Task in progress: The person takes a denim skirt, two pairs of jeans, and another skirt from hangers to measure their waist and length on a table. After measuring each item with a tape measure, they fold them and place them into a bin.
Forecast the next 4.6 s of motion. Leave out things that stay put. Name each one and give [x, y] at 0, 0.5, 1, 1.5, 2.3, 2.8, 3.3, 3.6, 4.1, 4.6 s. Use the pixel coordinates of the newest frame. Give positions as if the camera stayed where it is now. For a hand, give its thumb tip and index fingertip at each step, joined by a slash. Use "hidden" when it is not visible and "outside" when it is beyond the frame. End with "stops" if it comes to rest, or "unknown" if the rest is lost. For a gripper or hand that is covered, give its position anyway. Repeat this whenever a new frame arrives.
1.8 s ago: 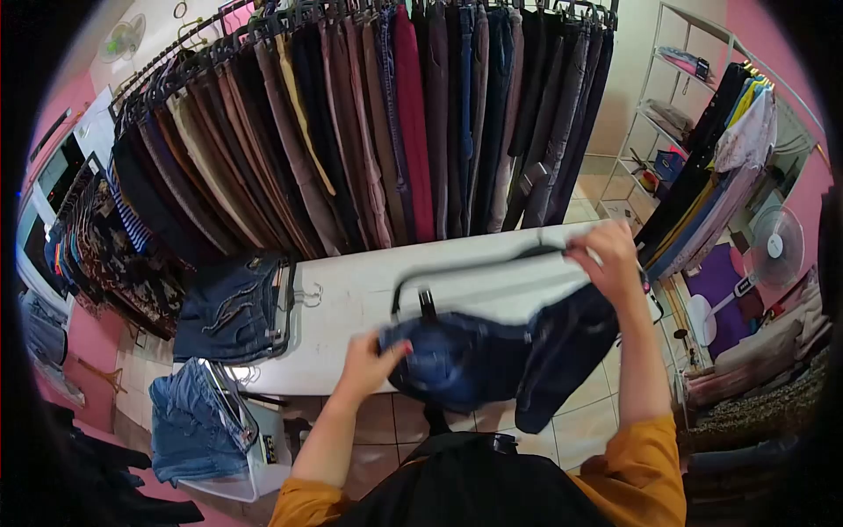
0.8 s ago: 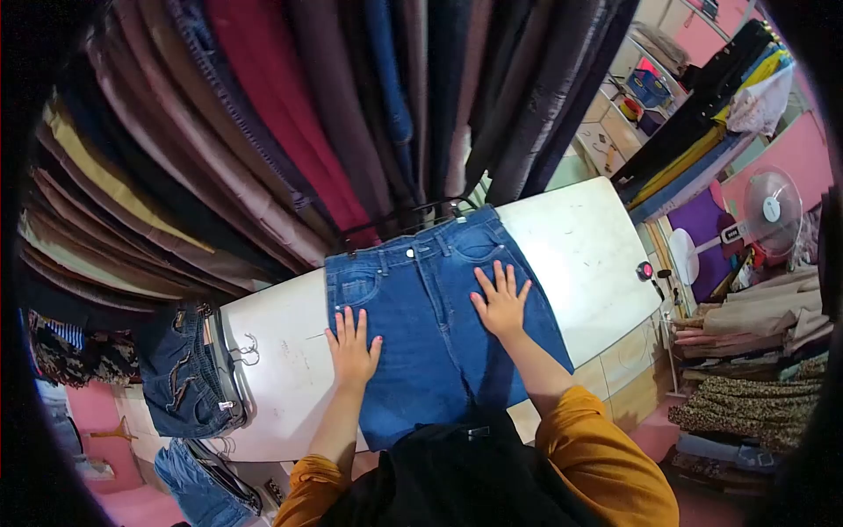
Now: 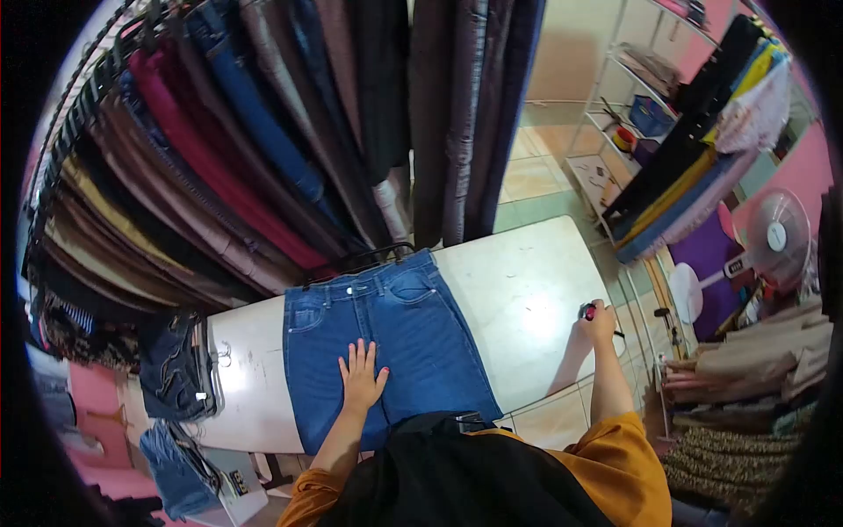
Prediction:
blue jeans on clip hanger: [382, 353] [382, 353] [382, 353] [382, 353] [382, 353] [382, 353] [382, 353] [382, 353] [376, 350] [342, 382]
black and pink tape measure: [587, 312] [386, 336] [424, 258] [427, 251] [426, 331] [483, 392] [497, 389] [473, 402] [421, 352] [356, 304]
left hand: [385, 370]/[369, 344] [380, 338]/[389, 337] [279, 307]/[281, 308] [282, 306]/[282, 307] [315, 370]/[321, 369] [387, 407]/[387, 407] [383, 405]/[383, 405] [388, 414]/[388, 415] [401, 423]/[382, 420] [346, 458]/[328, 453]
right hand: [583, 321]/[596, 305] [388, 349]/[391, 334] [433, 263]/[441, 260] [436, 264]/[447, 261] [437, 337]/[433, 325] [479, 389]/[485, 375] [491, 380]/[503, 365] [474, 391]/[480, 378] [420, 358]/[422, 336] [369, 316]/[360, 289]

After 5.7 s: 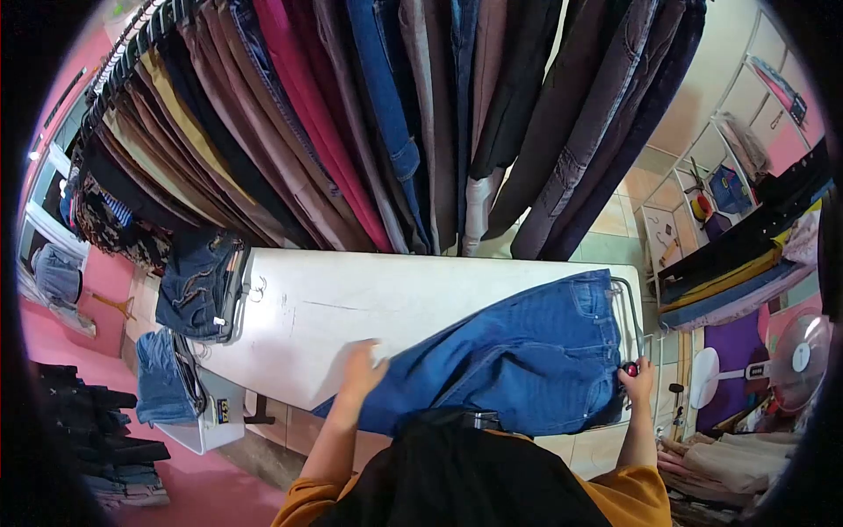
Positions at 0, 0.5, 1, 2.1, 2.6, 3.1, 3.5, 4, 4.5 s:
blue jeans on clip hanger: [507, 362] [505, 363] [493, 326] [486, 328] [485, 325] [476, 329] [471, 327] [450, 340] [438, 345]
black and pink tape measure: [631, 370] [635, 366] [635, 366] [618, 357] [619, 356] stops
left hand: [387, 360]/[377, 343] [332, 362]/[325, 360] [366, 311]/[340, 289] [412, 406]/[408, 404] [438, 395]/[434, 386] [429, 408]/[421, 402] [370, 435]/[367, 426] [256, 379]/[261, 378] [315, 349]/[289, 342]
right hand: [621, 372]/[637, 365] [625, 363]/[640, 361] [631, 362]/[644, 364] [612, 352]/[634, 347] [611, 352]/[633, 346] [613, 352]/[631, 348] stops

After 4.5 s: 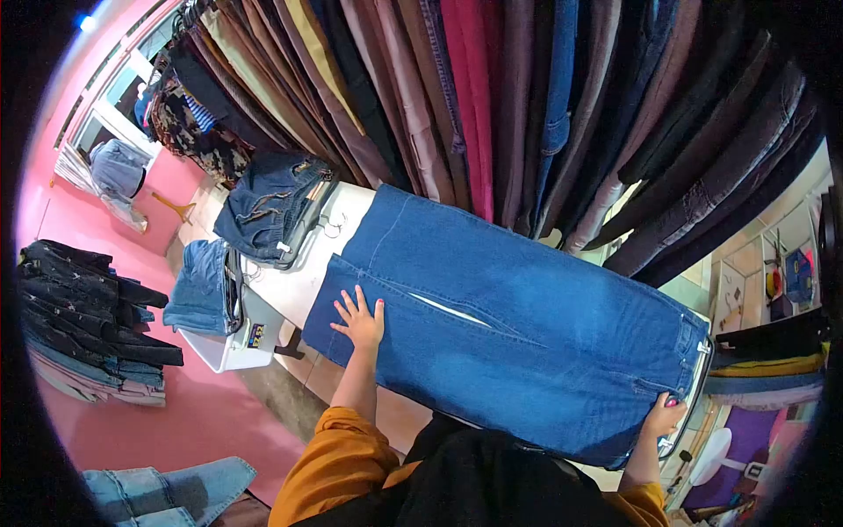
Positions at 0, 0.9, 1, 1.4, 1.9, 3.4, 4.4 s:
black and pink tape measure: [672, 402] [385, 364] [385, 362] [539, 409] [646, 449] [716, 373] [711, 371]
left hand: [382, 303]/[356, 288] [381, 353]/[389, 353] [377, 350]/[378, 348] [317, 291]/[318, 290] [315, 287]/[316, 287] [347, 216]/[347, 218] [354, 221]/[355, 222]
right hand: [668, 393]/[682, 400] [376, 366]/[393, 364] [376, 366]/[391, 360] [548, 400]/[557, 399] [635, 436]/[655, 440] [709, 395]/[718, 396] [697, 380]/[706, 381]

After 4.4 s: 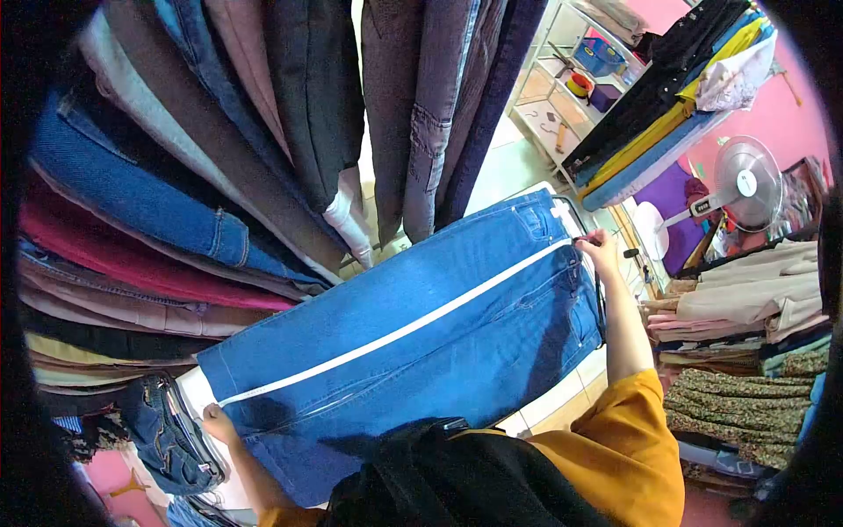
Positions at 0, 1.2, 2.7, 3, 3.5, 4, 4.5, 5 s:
blue jeans on clip hanger: [408, 345] [408, 329] [389, 394] [282, 460] [137, 488] [164, 452] stops
black and pink tape measure: [585, 241] [710, 297] hidden hidden [576, 287] stops
light blue denim skirt on clip hanger: [195, 513] [195, 513] [195, 513] [195, 513] [195, 513] [195, 513] outside outside
left hand: [212, 408]/[213, 406] [332, 404]/[332, 395] [290, 481]/[282, 471] outside/[194, 526] unknown
right hand: [579, 244]/[588, 236] [706, 296]/[714, 291] [653, 316]/[656, 304] [548, 432]/[550, 414] [197, 469]/[202, 470] [245, 450]/[240, 440] [260, 478]/[256, 472] outside

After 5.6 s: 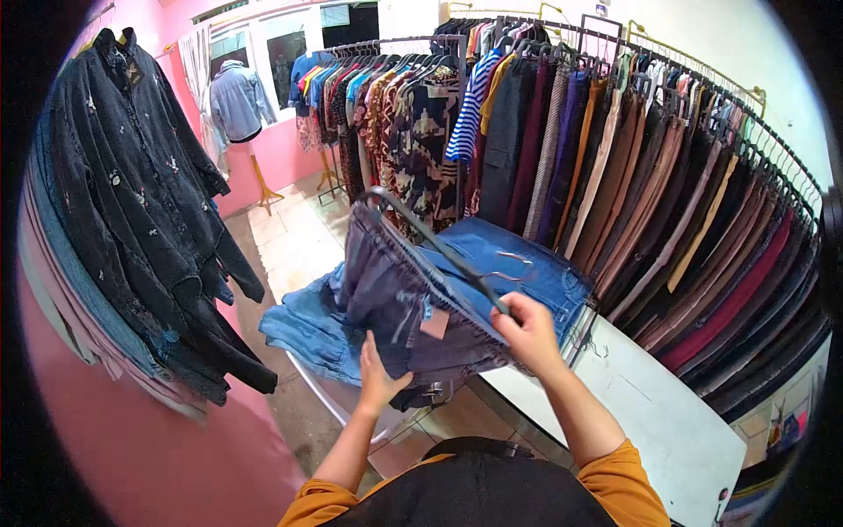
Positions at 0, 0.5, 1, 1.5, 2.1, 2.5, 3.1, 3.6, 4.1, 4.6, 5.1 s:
black and pink tape measure: [723, 495] [723, 495] [723, 495] [723, 495] [723, 495] [723, 495] [723, 495] [722, 482] [701, 490] [699, 476] [704, 433]
light blue denim skirt on clip hanger: [395, 310] [452, 304] [734, 413] [714, 493] [688, 452] [650, 466] [659, 448] stops
left hand: [411, 376]/[368, 333] [398, 325]/[348, 302] [556, 390]/[545, 386] [628, 514]/[640, 463] [673, 417]/[674, 393] [641, 445]/[650, 425] [660, 408]/[666, 391] [664, 424]/[664, 407] [682, 453]/[684, 443] [679, 449]/[682, 441] [686, 434]/[687, 430]
right hand: [495, 316]/[495, 315] [663, 388]/[655, 381] unknown

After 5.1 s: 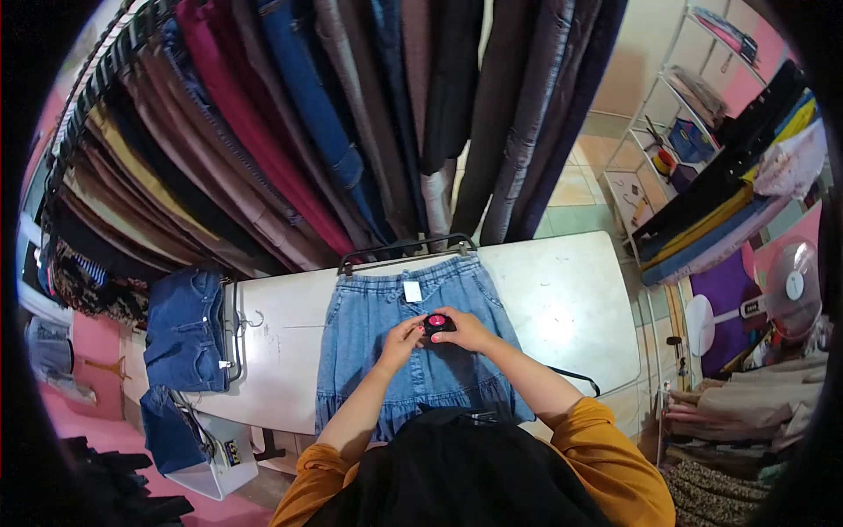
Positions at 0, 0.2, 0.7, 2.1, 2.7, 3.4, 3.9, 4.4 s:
black and pink tape measure: [437, 325] [424, 317] [491, 262] [544, 393] [429, 401] [416, 268] [461, 324] [609, 348]
light blue denim skirt on clip hanger: [419, 349] [419, 349] [419, 349] [419, 349] [418, 349] [413, 362] [367, 381] [418, 336]
left hand: [421, 330]/[425, 319] [404, 319]/[408, 318] [339, 290]/[339, 292] [321, 407]/[318, 410] [356, 425]/[326, 413] [345, 451]/[341, 453] [255, 413]/[248, 409] [432, 300]/[418, 269]
right hand: [433, 340]/[438, 312] [418, 328]/[426, 308] [482, 263]/[502, 260] [536, 381]/[556, 371] [428, 411]/[427, 387] [413, 286]/[422, 261] [457, 337]/[459, 315] [603, 347]/[614, 348]

